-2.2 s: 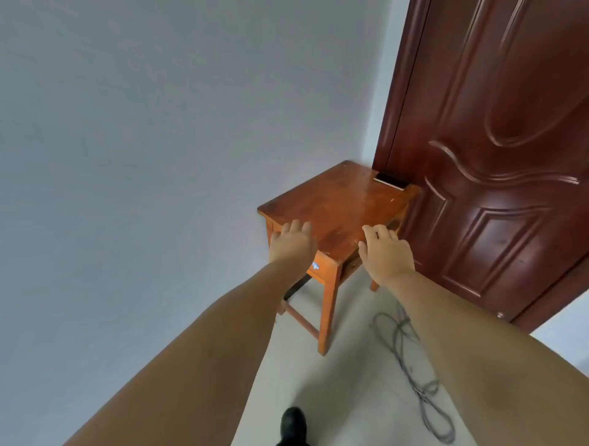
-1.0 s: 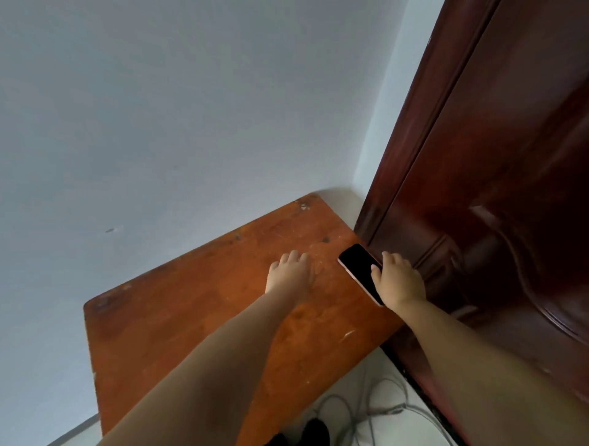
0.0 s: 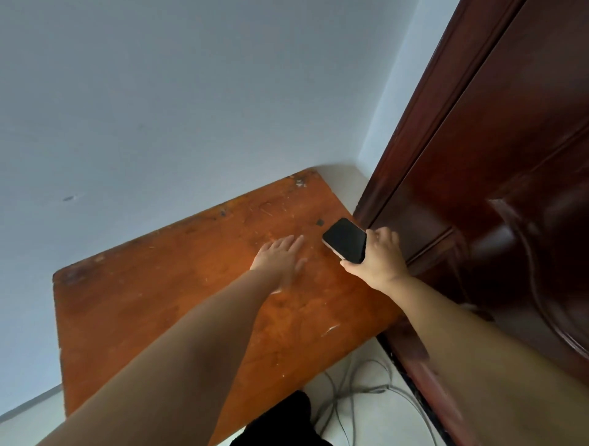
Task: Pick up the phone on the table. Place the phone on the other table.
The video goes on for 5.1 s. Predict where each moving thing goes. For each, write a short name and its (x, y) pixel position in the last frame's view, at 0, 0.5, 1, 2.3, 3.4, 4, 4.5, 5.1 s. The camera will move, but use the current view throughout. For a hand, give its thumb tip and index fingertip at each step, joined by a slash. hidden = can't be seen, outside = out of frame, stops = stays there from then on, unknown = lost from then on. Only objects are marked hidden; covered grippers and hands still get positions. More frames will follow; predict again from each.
black smartphone: (350, 243) (221, 229) outside hidden hidden hidden hidden hidden
left hand: (306, 256)/(301, 233) (157, 252)/(151, 241) outside unknown
right hand: (340, 260)/(368, 239) (219, 253)/(242, 213) outside unknown

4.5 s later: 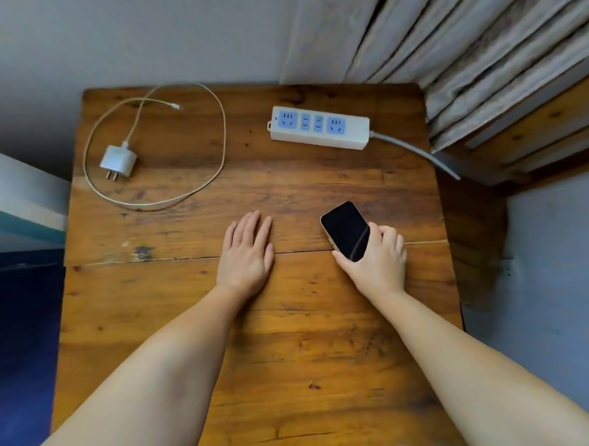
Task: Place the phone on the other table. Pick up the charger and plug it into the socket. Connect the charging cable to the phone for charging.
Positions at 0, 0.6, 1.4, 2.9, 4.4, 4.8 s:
black smartphone: (351, 234) (346, 240) hidden (361, 246) stops
white charger plug: (119, 161) (119, 161) (119, 163) (341, 110) (319, 113) (321, 109)
white charging cable: (197, 190) (197, 190) (197, 190) (275, 243) (309, 300) (434, 274)
left hand: (270, 244)/(266, 219) (265, 240)/(262, 213) (95, 178)/(88, 182) (162, 177)/(173, 195) (246, 146)/(252, 144) (283, 159)/(286, 159)
right hand: (335, 247)/(369, 223) (330, 200)/(347, 184) (138, 159)/(106, 149) (341, 123)/(347, 97) (317, 125)/(326, 109) (312, 152)/(298, 160)

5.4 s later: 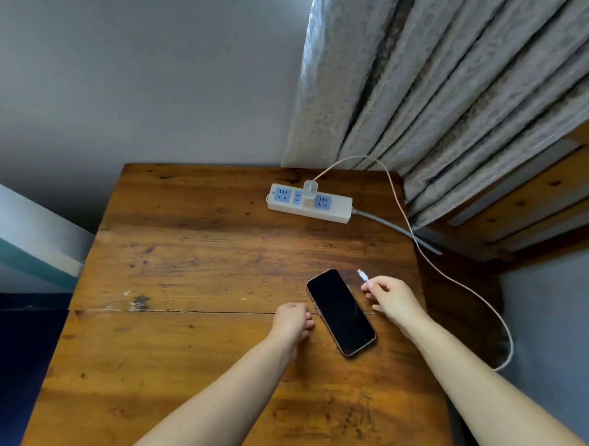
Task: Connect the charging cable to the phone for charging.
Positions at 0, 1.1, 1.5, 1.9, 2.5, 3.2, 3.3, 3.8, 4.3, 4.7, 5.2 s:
black smartphone: (341, 312) (214, 255) (199, 254) (196, 252) (191, 245) (198, 266) (197, 267) (185, 262) (164, 254) (167, 256) (169, 258)
white charging cable: (492, 311) (421, 295) (423, 304) (425, 305) (413, 306) (409, 296) stops
left hand: (300, 303)/(310, 305) (173, 232)/(229, 226) (160, 232)/(212, 226) (160, 233)/(211, 227) (148, 220)/(211, 219) (164, 233)/(188, 228) (161, 233)/(182, 226) (145, 233)/(160, 220) (130, 231)/(138, 227) (125, 247)/(140, 234) (126, 246)/(144, 233)
right hand: (372, 283)/(359, 289) (261, 249)/(238, 259) (221, 299)/(210, 309) (222, 298)/(214, 289) (212, 299)/(196, 312) (225, 289)/(211, 280) (222, 290)/(209, 281) (214, 283)/(205, 277) (190, 263)/(182, 262) (190, 257)/(188, 257) (195, 256)/(192, 257)

